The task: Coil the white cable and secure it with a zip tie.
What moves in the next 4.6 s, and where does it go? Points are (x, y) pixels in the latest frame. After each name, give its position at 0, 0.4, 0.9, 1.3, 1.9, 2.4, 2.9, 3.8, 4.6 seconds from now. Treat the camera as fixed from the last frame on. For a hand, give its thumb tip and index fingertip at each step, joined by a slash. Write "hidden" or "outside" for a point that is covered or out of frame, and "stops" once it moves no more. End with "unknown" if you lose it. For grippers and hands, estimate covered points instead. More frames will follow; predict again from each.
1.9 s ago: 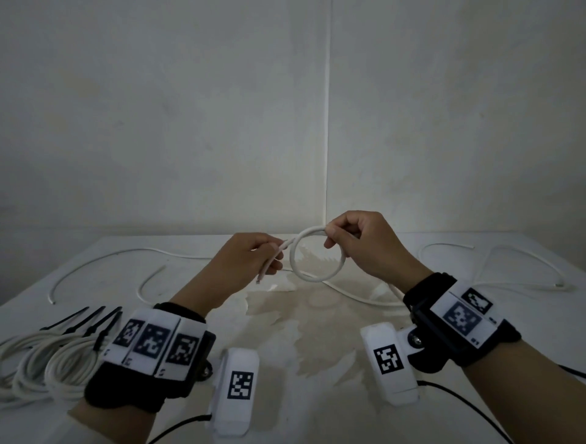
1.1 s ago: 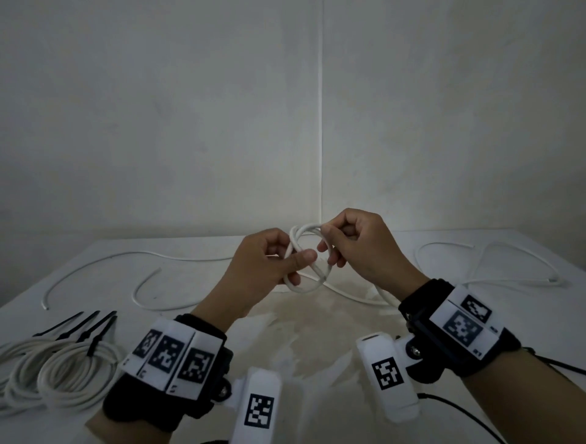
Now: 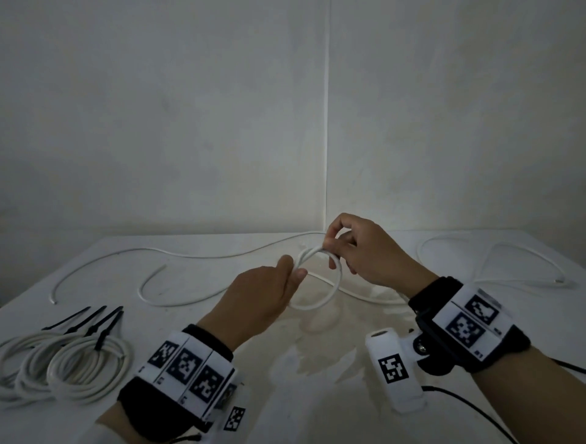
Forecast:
white cable: (317, 277) (309, 264) (309, 258) (268, 240) (238, 228) (249, 243) (275, 262) (287, 260) (287, 251)
left hand: (312, 268)/(286, 276) (285, 240)/(294, 270) (290, 231)/(289, 260) (243, 216)/(244, 242) (205, 214)/(206, 238) (230, 213)/(233, 238) (266, 234)/(276, 263) (274, 224)/(276, 256) (263, 218)/(261, 245)
right hand: (321, 237)/(327, 242) (322, 230)/(319, 235) (322, 225)/(321, 234) (341, 233)/(339, 230) (315, 234)/(315, 236) (263, 275)/(269, 281) (265, 257)/(282, 255) (290, 220)/(291, 233) (298, 215)/(283, 221)

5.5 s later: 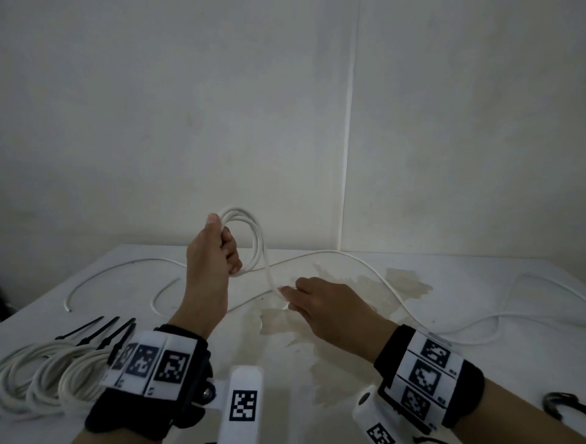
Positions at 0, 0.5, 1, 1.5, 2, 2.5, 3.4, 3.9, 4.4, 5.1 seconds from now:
white cable: (245, 240) (285, 250) (311, 296) (310, 277) (304, 262) (309, 259) (321, 294) (319, 288) (319, 284) (324, 294)
left hand: (216, 214)/(226, 238) (270, 237)/(283, 268) (295, 251)/(298, 285) (285, 238)/(281, 269) (277, 225)/(274, 257) (279, 229)/(285, 261) (303, 243)/(295, 281) (294, 232)/(289, 277) (290, 238)/(293, 276) (295, 245)/(297, 285)
right hand: (293, 303)/(284, 294) (275, 293)/(281, 297) (306, 253)/(315, 250) (318, 242)/(310, 256) (323, 232)/(309, 244) (331, 238)/(319, 248) (326, 253)/(307, 255) (335, 246)/(322, 247) (318, 270)/(317, 259) (325, 279)/(311, 270)

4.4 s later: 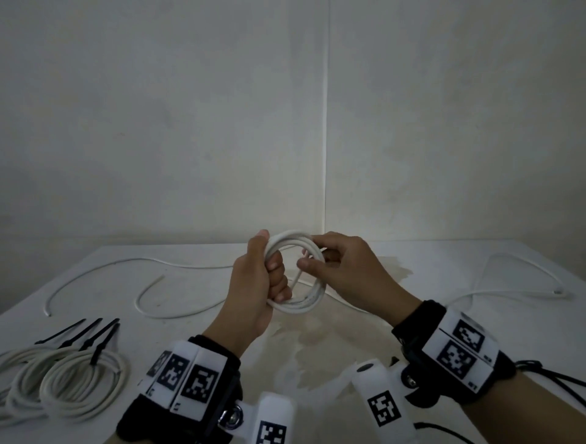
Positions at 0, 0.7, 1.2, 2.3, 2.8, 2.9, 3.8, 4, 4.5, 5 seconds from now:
white cable: (296, 272) (300, 281) (288, 268) (291, 268) (297, 273) (299, 283) (302, 287) (312, 290) (319, 284) (343, 292)
left hand: (266, 229)/(269, 265) (271, 235)/(273, 274) (252, 224)/(264, 266) (259, 234)/(266, 259) (272, 250)/(290, 258) (275, 257)/(295, 265) (276, 249)/(304, 283) (293, 242)/(290, 278) (298, 243)/(297, 276) (323, 248)/(327, 275)
right hand: (294, 258)/(294, 248) (300, 267)/(287, 259) (299, 259)/(287, 253) (311, 243)/(292, 240) (317, 238)/(301, 234) (313, 242)/(299, 244) (308, 249)/(289, 248) (308, 250)/(286, 246) (316, 252)/(300, 242) (342, 258)/(324, 247)

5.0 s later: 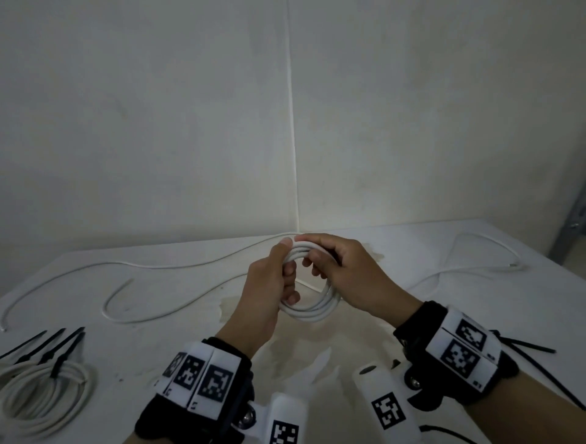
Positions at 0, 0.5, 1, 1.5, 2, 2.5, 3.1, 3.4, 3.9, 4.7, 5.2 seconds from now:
white cable: (309, 281) (368, 294) (395, 300) (377, 295) (340, 284) (310, 288) (284, 293) (290, 297) (290, 304) (286, 297) (282, 300)
black zip tie: hidden hidden (515, 351) (483, 304) (357, 293) (320, 285) (286, 275) (284, 265) (287, 266) (280, 255) (276, 262)
left hand: (289, 239)/(293, 266) (345, 252)/(346, 275) (370, 256)/(372, 279) (352, 254)/(355, 276) (310, 247)/(321, 275) (285, 255)/(306, 262) (264, 253)/(274, 270) (266, 249)/(287, 262) (272, 251)/(289, 263) (270, 242)/(283, 252) (271, 251)/(279, 260)
right hand: (307, 248)/(289, 238) (446, 300)/(440, 290) (507, 347)/(516, 342) (483, 306)/(478, 295) (348, 284)/(360, 265) (310, 268)/(333, 258) (280, 299)/(278, 297) (287, 271)/(295, 290) (289, 273)/(297, 291) (284, 273)/(281, 262) (295, 248)/(297, 258)

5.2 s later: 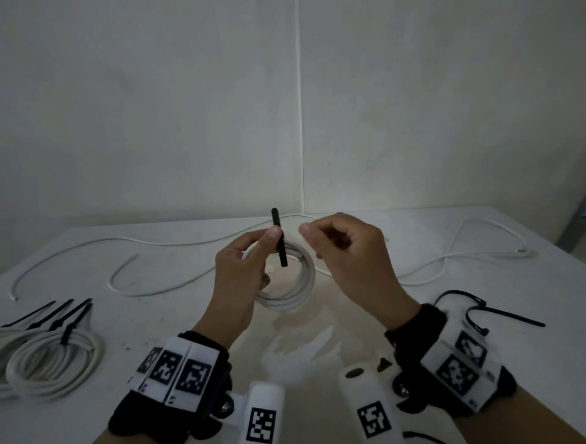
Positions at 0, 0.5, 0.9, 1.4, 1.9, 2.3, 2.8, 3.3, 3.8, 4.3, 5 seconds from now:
white cable: (286, 275) (299, 297) (306, 295) (290, 288) (218, 278) (115, 302) (51, 347) (43, 365) (14, 358) stops
black zip tie: (279, 238) (310, 232) (313, 229) (304, 219) (225, 223) (127, 247) (67, 297) (61, 325) (66, 311) stops
white cable: (322, 272) (322, 272) (322, 272) (322, 272) (322, 272) (322, 272) (322, 272) (322, 272) (322, 272) (257, 263) (266, 194)
left hand: (275, 227)/(283, 236) (305, 248)/(309, 255) (310, 236)/(309, 256) (299, 233)/(299, 255) (213, 253)/(237, 273) (165, 282)/(176, 283) (98, 315)/(104, 317) (73, 330)/(77, 338) (99, 290)/(96, 283) (171, 293)/(170, 258) (191, 243)/(189, 261)
right hand: (300, 224)/(301, 233) (311, 188)/(308, 204) (300, 209)/(306, 216) (299, 205)/(298, 213) (262, 239)/(256, 257) (200, 248)/(189, 265) (138, 297)/(159, 276) (174, 285)/(193, 272) (195, 278)/(190, 261) (199, 268)/(200, 271) (291, 192)/(289, 197)

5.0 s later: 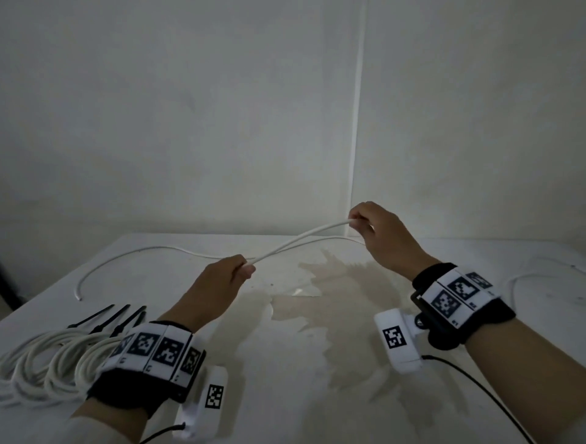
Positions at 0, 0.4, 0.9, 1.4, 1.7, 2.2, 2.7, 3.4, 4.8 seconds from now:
white cable: (343, 223) (337, 231) (311, 242) (281, 261) (295, 241) (264, 276) (271, 271) (298, 270) (300, 264)
left hand: (250, 262)/(245, 279) (262, 231)/(270, 249) (254, 212)/(276, 210) (228, 213)/(241, 222) (161, 201)/(177, 199) (227, 235)/(241, 237) (261, 231)/(272, 261) (280, 237)/(286, 258) (281, 249)/(274, 255)
right hand: (352, 217)/(350, 222) (354, 242)/(347, 252) (322, 253)/(317, 255) (303, 267)/(291, 257) (309, 259)/(299, 242) (273, 274)/(277, 282) (266, 236)/(262, 248) (296, 232)/(294, 246) (316, 235)/(320, 246)

